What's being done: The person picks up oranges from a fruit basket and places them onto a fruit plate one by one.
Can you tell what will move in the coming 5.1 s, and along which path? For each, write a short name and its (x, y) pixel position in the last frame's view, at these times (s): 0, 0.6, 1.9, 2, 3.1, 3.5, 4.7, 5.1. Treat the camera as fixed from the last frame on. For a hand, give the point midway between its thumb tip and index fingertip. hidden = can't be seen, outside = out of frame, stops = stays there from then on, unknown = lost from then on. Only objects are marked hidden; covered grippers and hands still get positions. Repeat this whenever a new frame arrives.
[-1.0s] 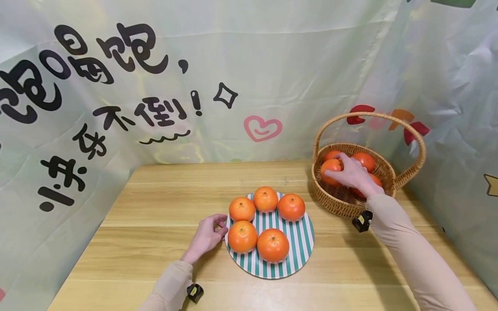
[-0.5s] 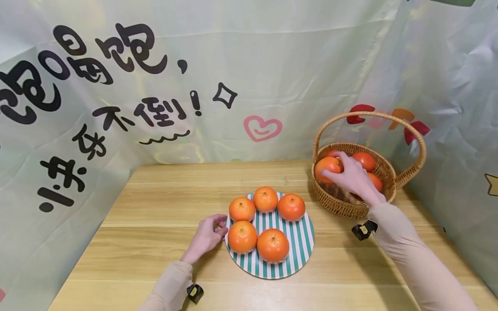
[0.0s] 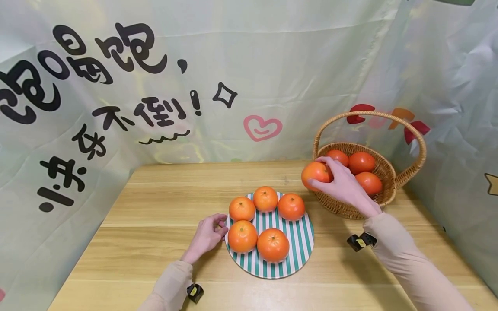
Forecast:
orange: (316, 176) (309, 182) (300, 204) (300, 204) (298, 216) (299, 219) (299, 225) (298, 227)
right hand: (317, 171) (309, 178) (299, 202) (299, 203) (296, 216) (296, 218) (297, 226) (297, 228)

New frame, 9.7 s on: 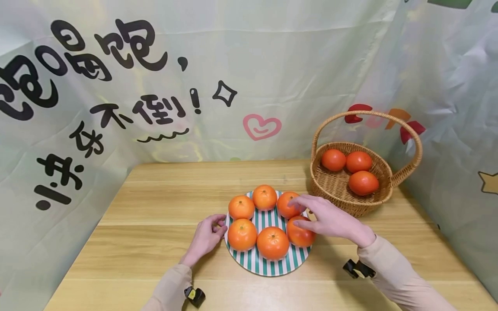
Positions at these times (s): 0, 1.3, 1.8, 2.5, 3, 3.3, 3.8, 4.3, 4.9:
orange: (363, 183) (363, 183) (363, 183) (363, 183) (363, 185) (364, 186) (363, 185) (342, 174) (295, 192)
right hand: (295, 218) (295, 233) (298, 224) (360, 172) (364, 178) (364, 181) (363, 177) (342, 171) (294, 192)

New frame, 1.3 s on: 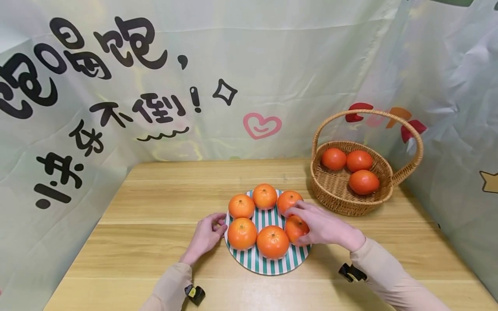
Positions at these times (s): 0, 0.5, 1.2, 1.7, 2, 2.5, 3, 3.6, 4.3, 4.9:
orange: (364, 182) (364, 182) (363, 182) (364, 184) (365, 185) (364, 184) (342, 174) (295, 191) (271, 207) (268, 211)
right hand: (295, 232) (298, 223) (360, 171) (364, 177) (365, 180) (363, 176) (343, 171) (294, 191) (270, 210) (268, 214)

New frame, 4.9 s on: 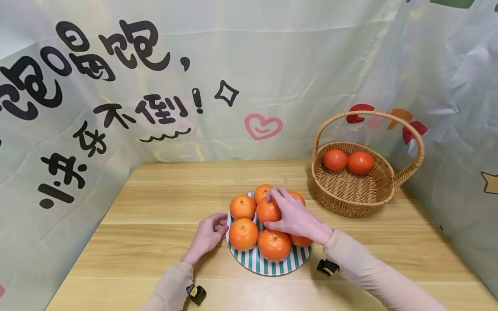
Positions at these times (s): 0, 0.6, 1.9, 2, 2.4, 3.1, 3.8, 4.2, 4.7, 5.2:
right hand: (270, 214) (270, 218) (271, 222) (271, 221) (271, 221) (275, 211) (309, 172) (342, 150) (347, 152) (338, 161)

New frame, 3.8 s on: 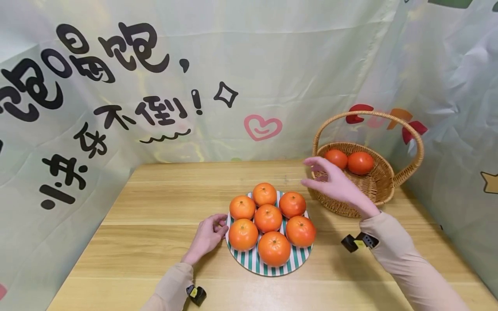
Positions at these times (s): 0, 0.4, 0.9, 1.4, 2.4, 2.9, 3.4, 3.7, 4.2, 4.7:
orange: (335, 160) (335, 160) (335, 160) (334, 159) (331, 174) (335, 169) (327, 170) (316, 179) (305, 187) (294, 188)
right hand: (308, 173) (341, 151) (346, 153) (337, 162) (329, 173) (326, 166) (323, 157) (317, 169) (303, 178) (293, 182)

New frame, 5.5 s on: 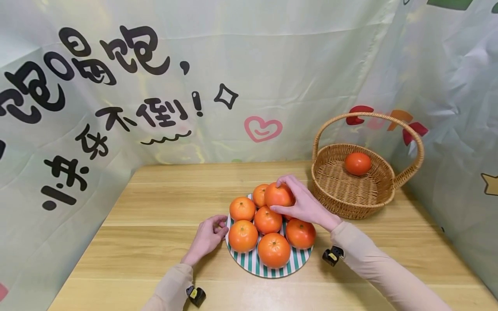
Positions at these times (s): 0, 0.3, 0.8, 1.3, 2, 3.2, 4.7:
orange: (358, 164) (358, 164) (358, 164) (358, 164) (358, 164) (355, 166) (337, 169)
right hand: (278, 198) (278, 198) (276, 199) (275, 199) (332, 157) (360, 163) (333, 163)

